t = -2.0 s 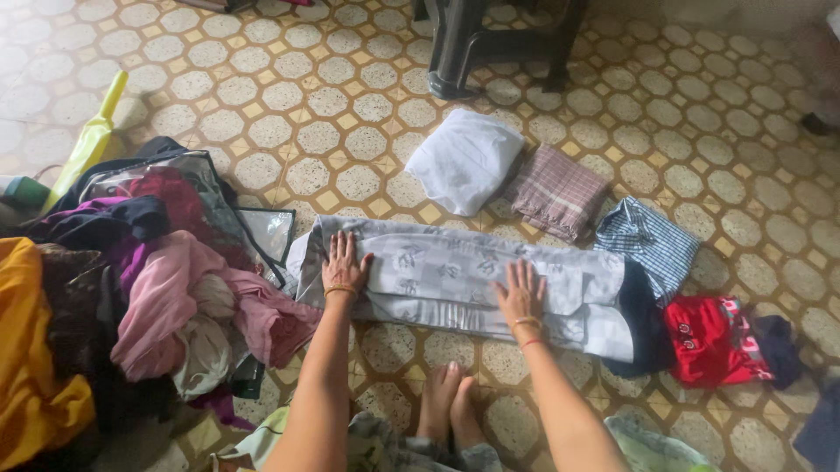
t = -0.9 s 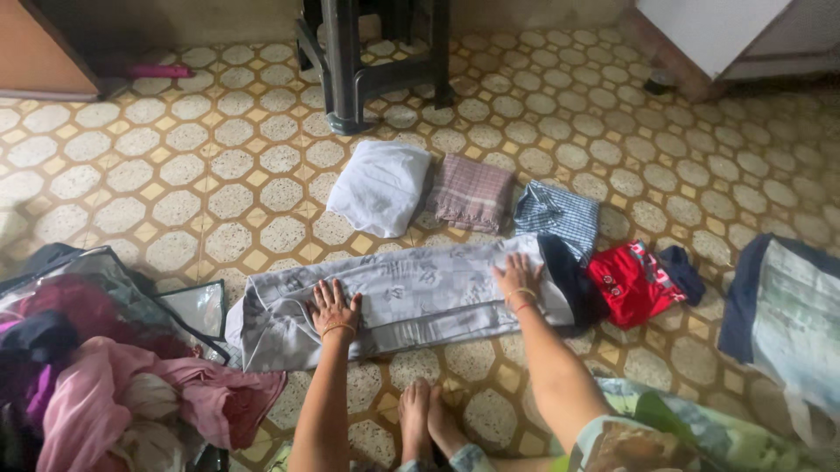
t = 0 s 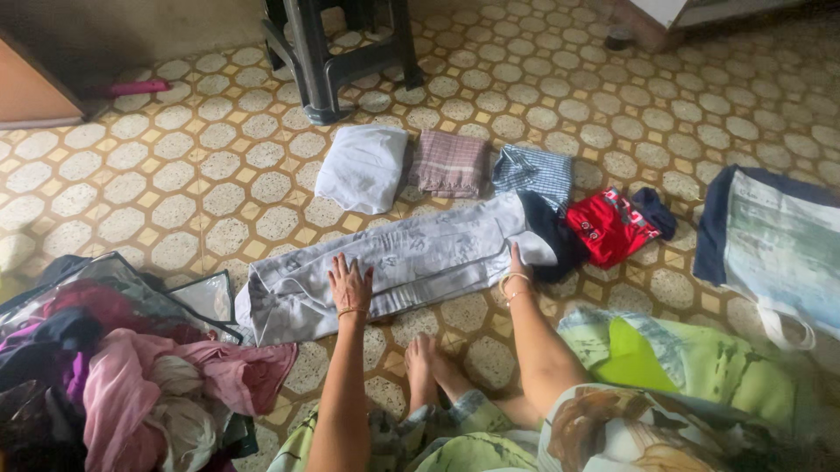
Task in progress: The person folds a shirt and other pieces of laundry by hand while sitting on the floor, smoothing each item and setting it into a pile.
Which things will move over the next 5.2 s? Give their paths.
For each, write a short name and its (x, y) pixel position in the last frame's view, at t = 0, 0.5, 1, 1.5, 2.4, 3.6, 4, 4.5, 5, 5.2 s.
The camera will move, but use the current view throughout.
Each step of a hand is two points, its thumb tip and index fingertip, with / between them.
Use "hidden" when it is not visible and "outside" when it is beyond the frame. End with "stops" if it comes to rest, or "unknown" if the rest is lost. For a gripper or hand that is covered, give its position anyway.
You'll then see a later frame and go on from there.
light gray patterned collared shirt: (394, 271) (386, 269) (364, 284) (343, 290) stops
left hand: (371, 269)/(355, 260) (396, 289)/(373, 264) (384, 252)/(380, 253) (365, 262)/(375, 268) (359, 258)/(349, 262) (440, 286)/(440, 283) (459, 296)/(457, 288) (459, 301)/(455, 294) (421, 277)/(417, 258) (406, 275)/(396, 257)
right hand: (516, 234)/(512, 262) (509, 225)/(513, 240) (453, 235)/(468, 233) (389, 292)/(391, 268) (406, 279)/(408, 273) (429, 224)/(425, 217) (422, 222)/(419, 224) (423, 213)/(424, 216) (418, 231)/(418, 222) (411, 250)/(409, 238)

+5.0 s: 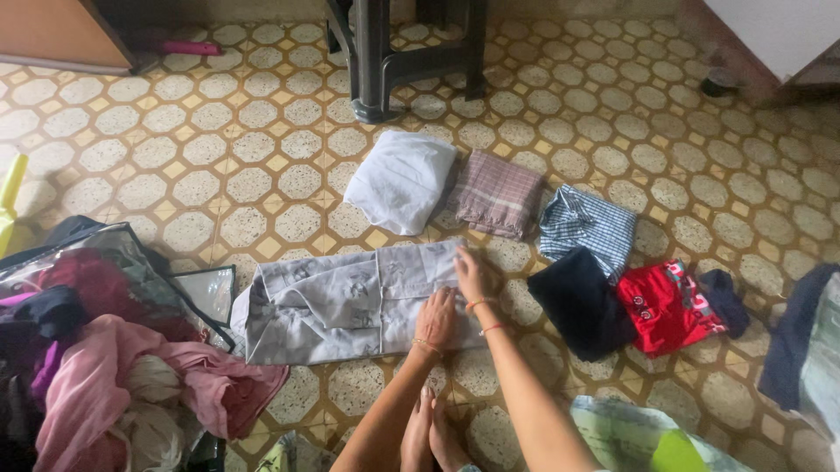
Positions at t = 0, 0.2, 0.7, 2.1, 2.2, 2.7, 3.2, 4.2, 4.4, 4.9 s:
light gray patterned collared shirt: (360, 302) (362, 303) (362, 303) (368, 303) (367, 302) (423, 290) (399, 282) (375, 294) (377, 293) (357, 275)
left hand: (451, 308)/(451, 288) (436, 304)/(429, 282) (376, 293)/(354, 274) (298, 285)/(272, 272) (298, 285)/(272, 273) (415, 281)/(401, 254) (431, 271)/(443, 272) (290, 293)/(296, 304) (333, 287)/(316, 303) (328, 259)/(319, 260)
right hand: (457, 258)/(459, 247) (446, 276)/(446, 262) (432, 297)/(438, 273) (463, 277)/(475, 285) (461, 282)/(472, 287) (511, 270)/(526, 267) (453, 247)/(464, 233) (392, 305)/(404, 275) (395, 305)/(407, 276) (438, 311)/(448, 289)

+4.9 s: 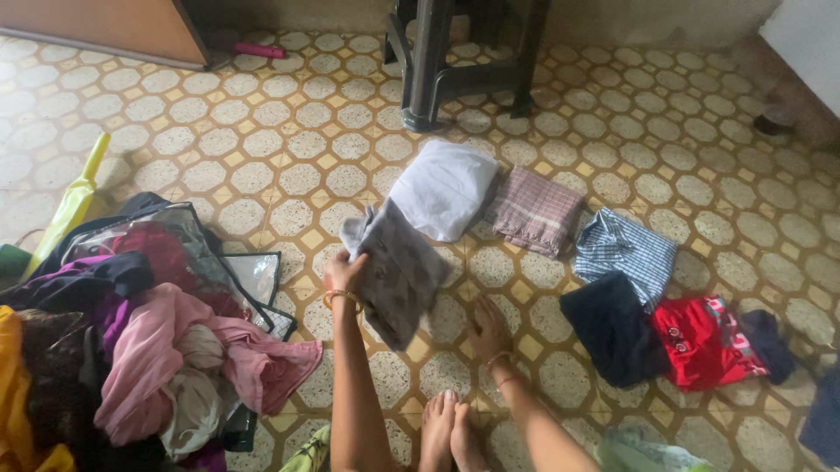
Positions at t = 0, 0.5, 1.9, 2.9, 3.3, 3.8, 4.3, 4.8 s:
light gray patterned collared shirt: (395, 273) (426, 284) (478, 303) (478, 312) (480, 315) (480, 315) (480, 315) (435, 329)
left hand: (369, 255)/(360, 255) (493, 318)/(481, 305) (492, 344)/(501, 352) (481, 317)/(480, 308) (472, 319)/(453, 292) (430, 289)/(405, 270) (443, 295)/(430, 279) (397, 291)/(388, 280)
right hand: (467, 317)/(478, 298) (505, 293)/(512, 286) (517, 287)/(535, 287) (519, 282)/(535, 272) (473, 300)/(495, 273) (497, 299)/(519, 282) (492, 297)/(511, 280) (449, 319)/(472, 302)

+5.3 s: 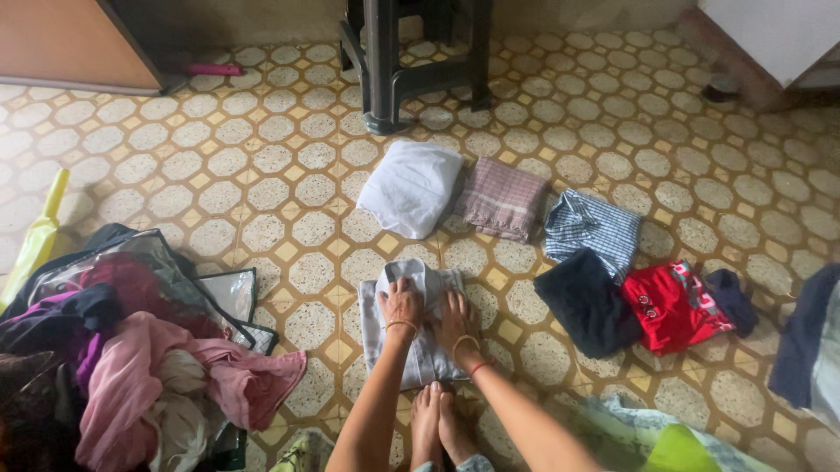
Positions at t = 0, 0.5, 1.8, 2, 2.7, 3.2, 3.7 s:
light gray patterned collared shirt: (412, 326) (413, 327) (428, 309) (428, 299) (423, 294) (423, 288) (463, 261)
left hand: (418, 297)/(412, 287) (411, 284)/(405, 279) (392, 298)/(388, 316) (394, 295)/(391, 310) (390, 289)/(394, 297) (373, 286)/(390, 292) (356, 289)/(395, 293)
right hand: (432, 321)/(443, 290) (429, 319)/(442, 290) (475, 289)/(473, 296) (502, 281)/(492, 288) (491, 303)/(461, 294) (455, 299)/(446, 298) (480, 250)/(483, 242)

